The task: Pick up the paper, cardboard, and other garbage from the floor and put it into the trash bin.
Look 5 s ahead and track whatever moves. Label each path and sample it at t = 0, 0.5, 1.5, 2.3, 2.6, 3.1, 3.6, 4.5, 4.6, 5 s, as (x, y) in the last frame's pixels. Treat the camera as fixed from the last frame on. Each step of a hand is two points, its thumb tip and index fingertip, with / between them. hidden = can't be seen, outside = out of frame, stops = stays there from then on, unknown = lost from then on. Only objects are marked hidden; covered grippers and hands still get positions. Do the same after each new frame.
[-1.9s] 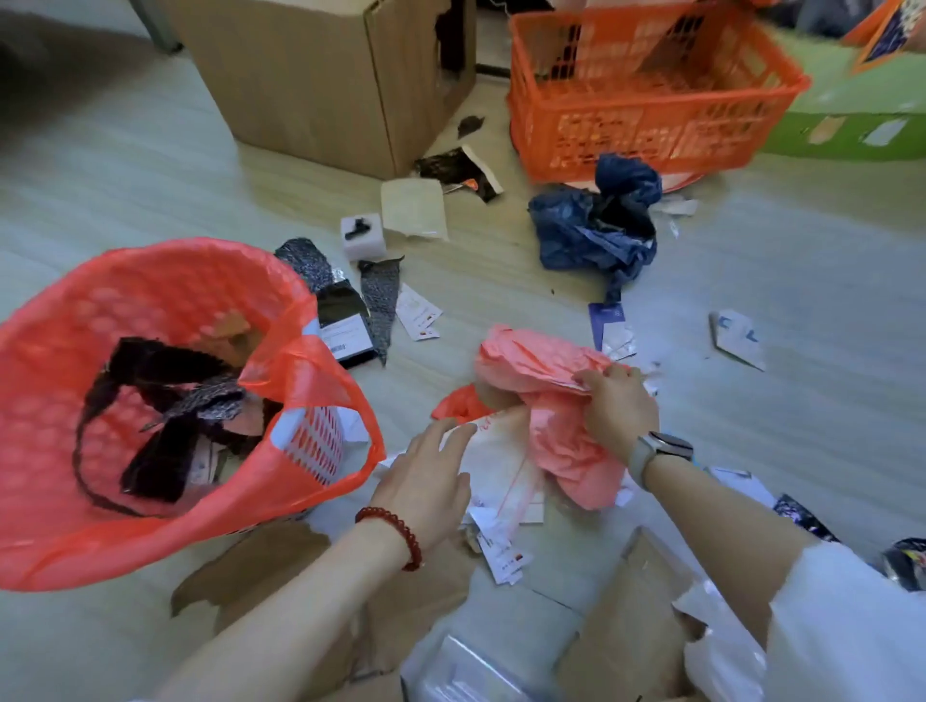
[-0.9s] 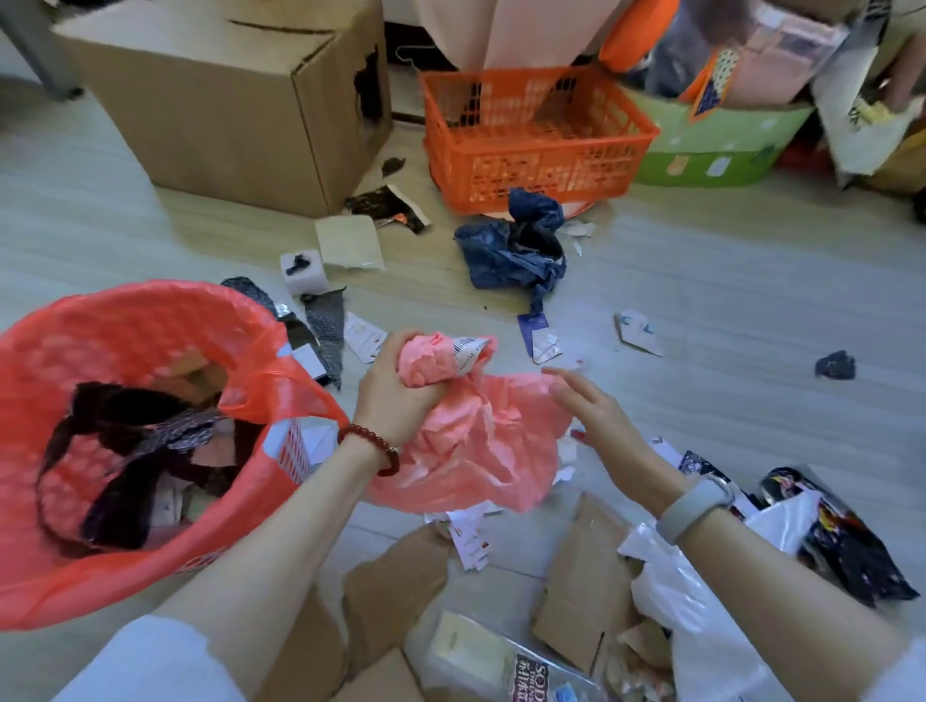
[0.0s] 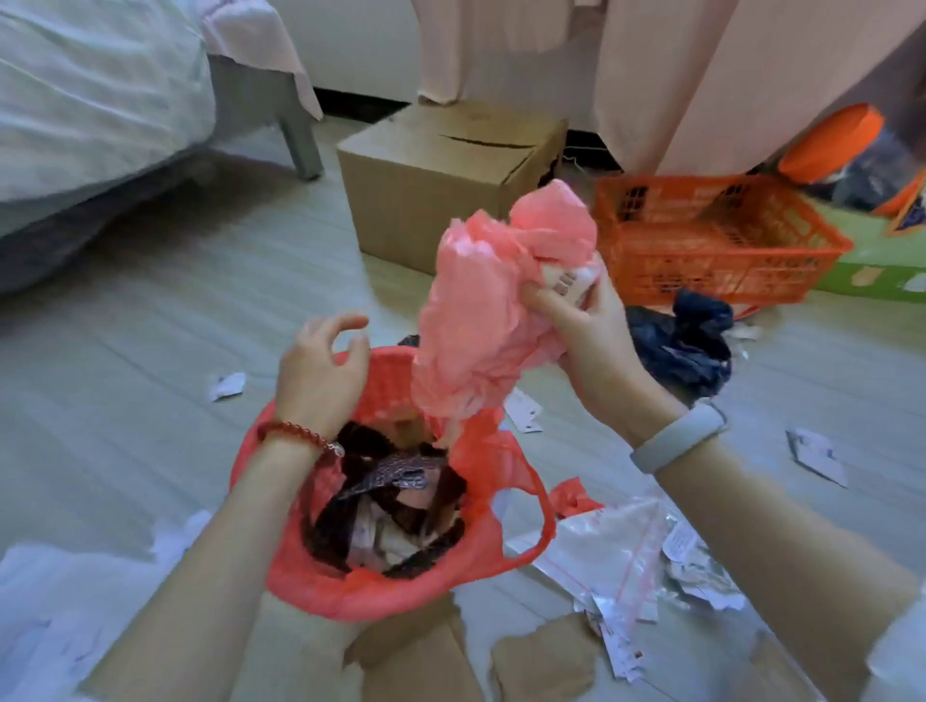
pink plastic mailer bag: (495, 297) (375, 497) (395, 494) stops
white plastic bag with red stripes: (608, 557) (612, 552) (621, 543) (631, 562) (628, 585) (576, 489) (581, 504) (400, 375) (378, 494) (345, 524)
red plastic scrap: (573, 498) (573, 498) (573, 498) (582, 528) (593, 530) hidden hidden hidden hidden hidden
clear zip bag with paper scraps: (702, 567) (702, 567) (702, 567) (748, 534) (747, 518) (668, 508) (642, 529) (506, 328) (440, 370) (368, 457)
left hand: (353, 335)/(365, 320) (261, 450)/(262, 406) (644, 582)/(630, 513) (596, 567)/(597, 536) (588, 592)/(604, 554) (553, 511)/(551, 465) (563, 531)/(558, 485) (382, 398)/(366, 333) (394, 428)/(387, 388) (279, 453)/(266, 406)
right hand: (510, 291)/(532, 249) (372, 559)/(352, 551) (679, 607)/(665, 528) (771, 547)/(765, 546) (767, 537)/(750, 522) (668, 506)/(675, 488) (649, 537)/(665, 533) (502, 311)/(489, 315) (449, 339)/(444, 345) (385, 462)/(369, 375)

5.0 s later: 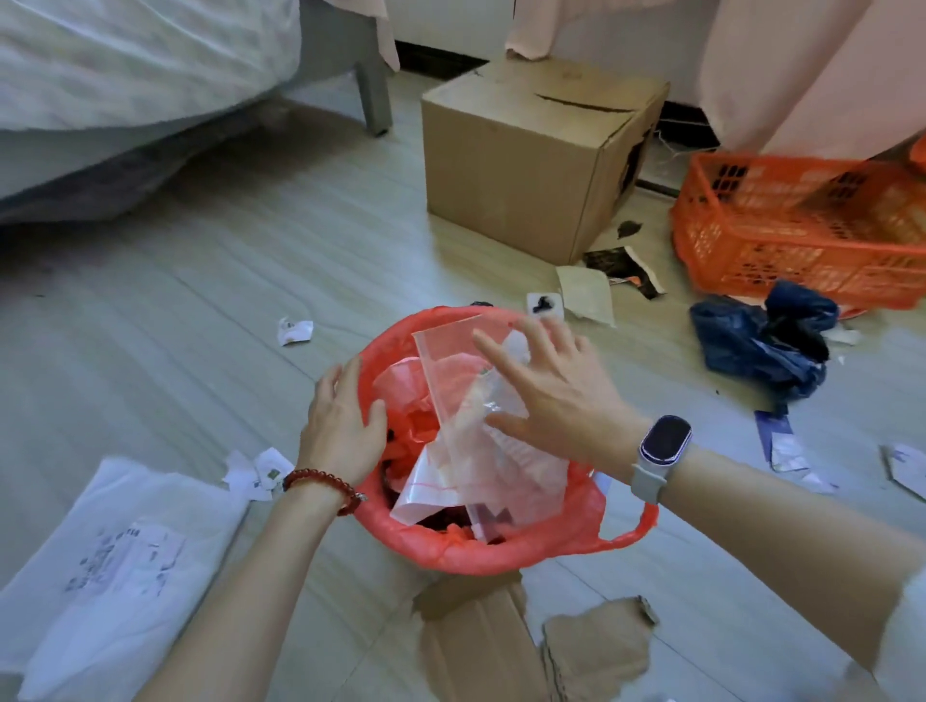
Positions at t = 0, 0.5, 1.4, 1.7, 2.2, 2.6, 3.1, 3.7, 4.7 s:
clear zip bag with paper scraps: (485, 412) (477, 502) (474, 492) (474, 492) (474, 492) (474, 492) (474, 492) (474, 492) hidden
white padded mailer: (123, 572) (123, 572) (116, 564) (182, 565) (122, 525) (159, 418) (312, 378) (451, 435) (464, 460)
left hand: (374, 400)/(362, 352) (349, 417)/(349, 360) (133, 576)/(4, 547) (139, 609)/(140, 599) (175, 583)/(169, 529) (63, 446)/(149, 432) (312, 366)/(315, 355) (366, 416)/(346, 369) (394, 374)/(382, 339)
right hand: (483, 422)/(476, 330) (463, 523)/(438, 464) (218, 535)/(217, 517) (234, 570)/(286, 537) (168, 481)/(138, 517) (245, 401)/(194, 392) (378, 327)/(344, 360) (474, 465)/(480, 416) (451, 402)/(440, 373)

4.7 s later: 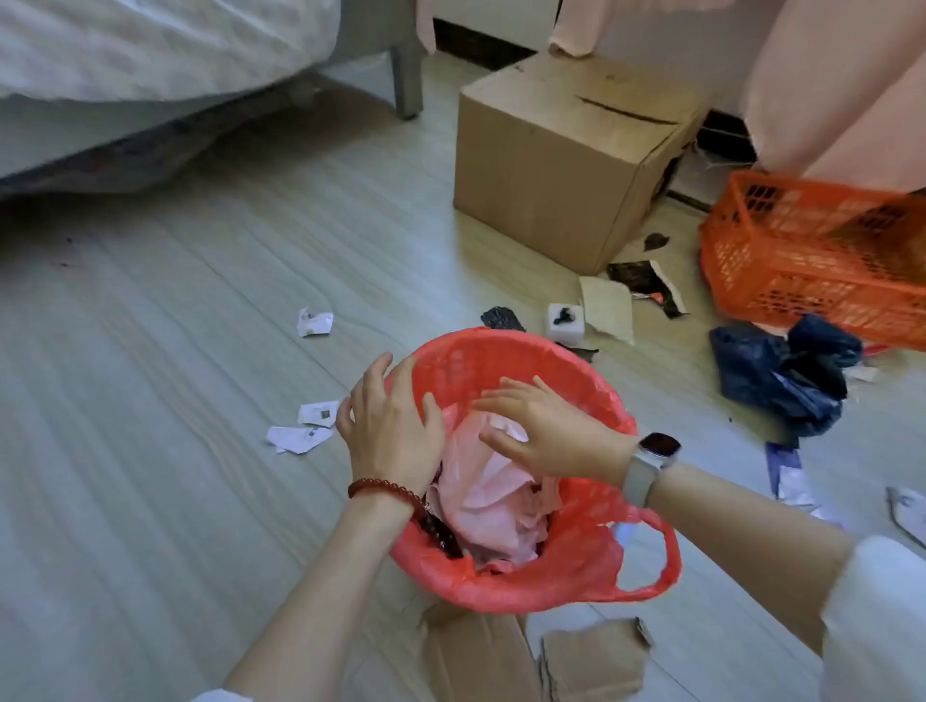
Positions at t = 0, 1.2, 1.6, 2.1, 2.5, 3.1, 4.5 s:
flattened small cardboard box: hidden outside (821, 690) stops
left hand: (423, 395)/(413, 357) outside outside outside outside outside/(875, 667) outside
right hand: (477, 428)/(466, 394) outside outside outside outside outside outside

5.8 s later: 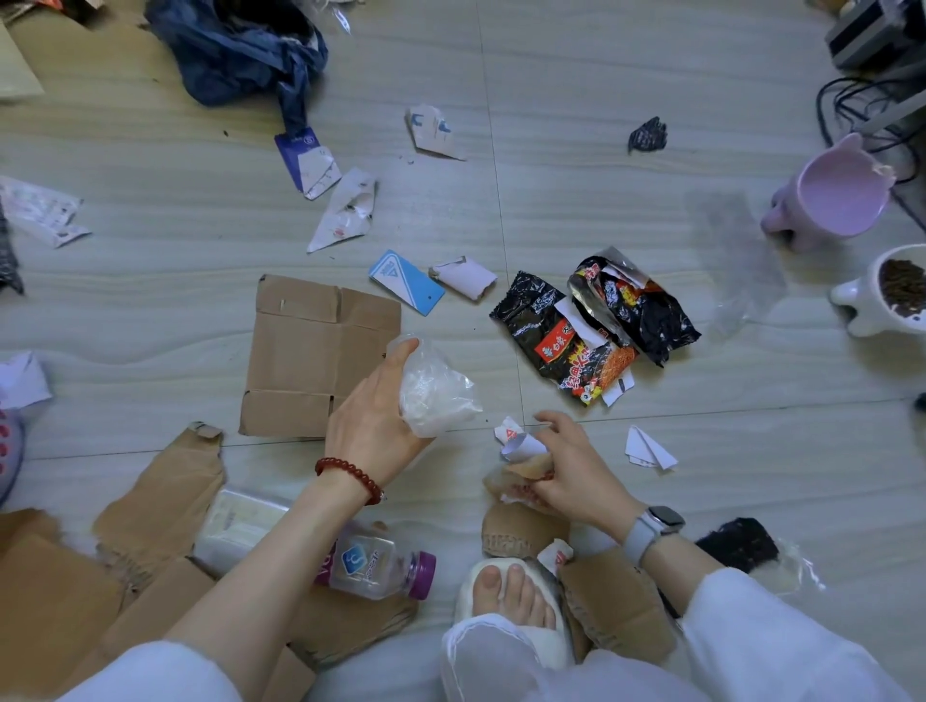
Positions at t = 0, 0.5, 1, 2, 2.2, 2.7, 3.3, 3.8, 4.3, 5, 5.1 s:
translucent white plastic bag: (434, 391) (425, 373) outside outside outside outside outside stops
brown wrapper with paper scraps: (521, 460) (488, 456) (273, 172) outside outside outside hidden hidden hidden hidden hidden
black plastic strip: (731, 547) (731, 547) (731, 547) (731, 547) (731, 547) (731, 547) (731, 547) (731, 547) (731, 547) (722, 579) (721, 579)
clear plastic scrap: (791, 567) (791, 567) (791, 567) (791, 567) (791, 567) (791, 567) (791, 567) (791, 567) (792, 565) (772, 528) (772, 526)
small torn cardboard piece: (521, 528) (521, 528) (521, 528) (521, 528) (521, 528) (521, 528) (521, 528) (521, 528) (556, 550) (555, 554) (559, 557)
left hand: (440, 416)/(416, 337) (438, 400)/(406, 317) outside outside outside outside (330, 469)/(352, 431) (514, 503)/(539, 467) (581, 523)/(602, 474) (526, 514)/(549, 508) (531, 507)/(551, 507)
right hand: (536, 473)/(528, 446) (503, 460)/(495, 438) (226, 149)/(205, 92) outside outside outside (463, 415)/(450, 400) (556, 565)/(553, 556) (774, 552)/(807, 556) (712, 538)/(734, 516) (711, 541)/(731, 517)

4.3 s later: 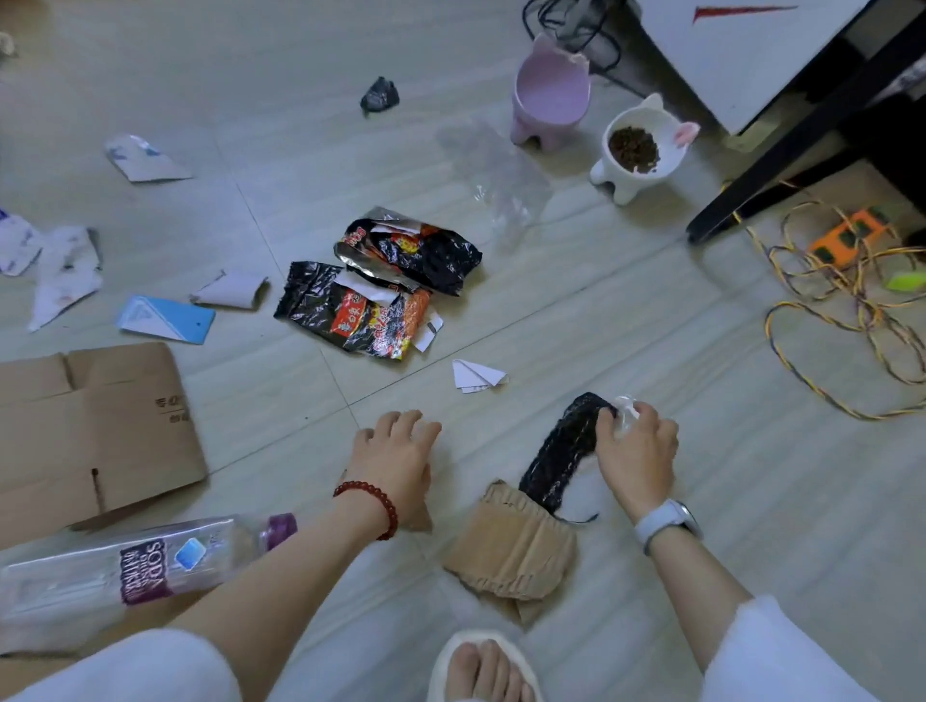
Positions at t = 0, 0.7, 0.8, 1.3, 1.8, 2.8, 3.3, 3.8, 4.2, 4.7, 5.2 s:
black plastic strip: (564, 449) (563, 460) (561, 460) (557, 391) (545, 395) (494, 323) outside hidden hidden outside hidden
clear plastic scrap: (625, 415) (604, 393) (603, 391) hidden hidden (516, 293) (4, 92) hidden hidden hidden hidden
black foil-lined wrapper: (412, 252) (412, 252) (412, 252) (412, 252) (412, 252) (380, 202) outside hidden hidden outside hidden
folded white paper scrap: (476, 376) (476, 376) (476, 376) (476, 376) (479, 374) (373, 200) hidden hidden hidden hidden hidden
small torn cardboard piece: (409, 507) (401, 518) (400, 520) (386, 516) stops
left hand: (429, 470)/(436, 416) (389, 488)/(401, 471) (390, 480)/(402, 470) (430, 403)/(436, 387) (476, 369)/(458, 371) (351, 227)/(355, 210) unknown
right hand: (603, 412)/(634, 402) (562, 426)/(572, 397) (562, 429)/(570, 400) (584, 360)/(594, 333) (568, 372)/(566, 342) (518, 302)/(521, 272) (20, 127)/(12, 46) unknown

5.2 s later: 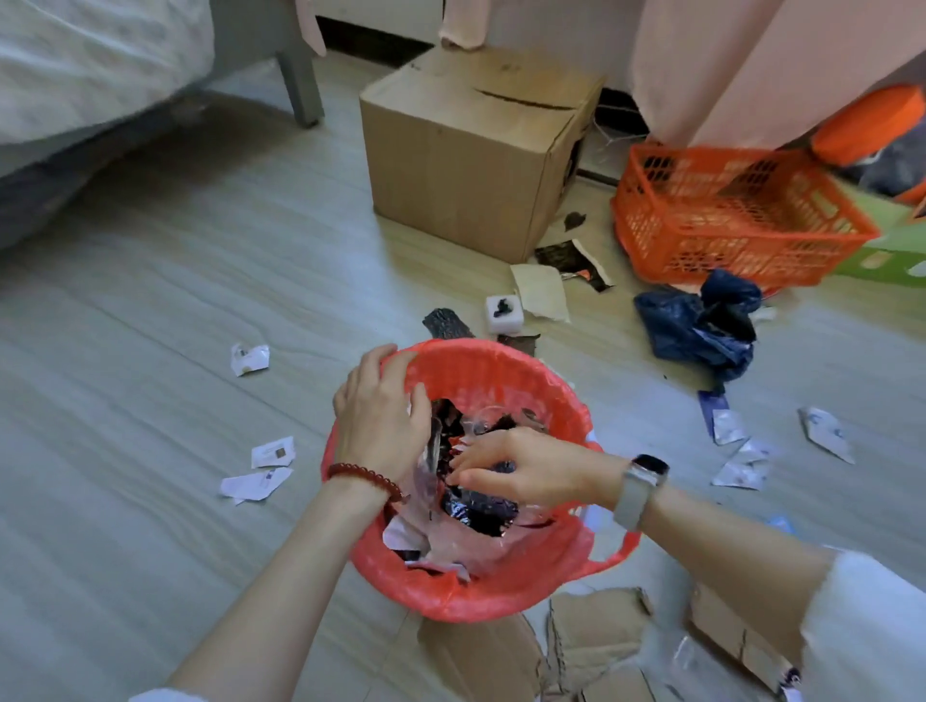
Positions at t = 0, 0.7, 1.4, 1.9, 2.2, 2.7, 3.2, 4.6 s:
black and red noodle packet: outside outside outside (835, 658) (787, 618) (792, 546) (790, 522) (458, 531)
white paper slip: outside outside outside (784, 550) (797, 533) (810, 548) (842, 580) (502, 459)
blue paper tag: (783, 543) (783, 543) (783, 543) (783, 543) (783, 543) (820, 539) (842, 571) (490, 513)
curled white card scrap: (849, 569) (849, 569) (849, 569) (850, 579) (851, 585) (853, 596) (884, 619) hidden
long torn white paper scrap: (744, 466) (744, 466) (744, 466) (744, 466) (744, 466) (744, 466) (770, 455) (408, 452)
left hand: (420, 382)/(414, 355) (916, 630)/(915, 590) (821, 693)/(815, 605) (735, 630)/(751, 615) (709, 566)/(715, 557) (739, 506)/(730, 504) (746, 478)/(748, 473) (445, 478)/(406, 400)
right hand: (456, 470)/(446, 478) outside outside (835, 569)/(818, 533) (842, 563)/(845, 535) (835, 552)/(856, 547) (862, 575)/(886, 568) (504, 432)/(516, 363)

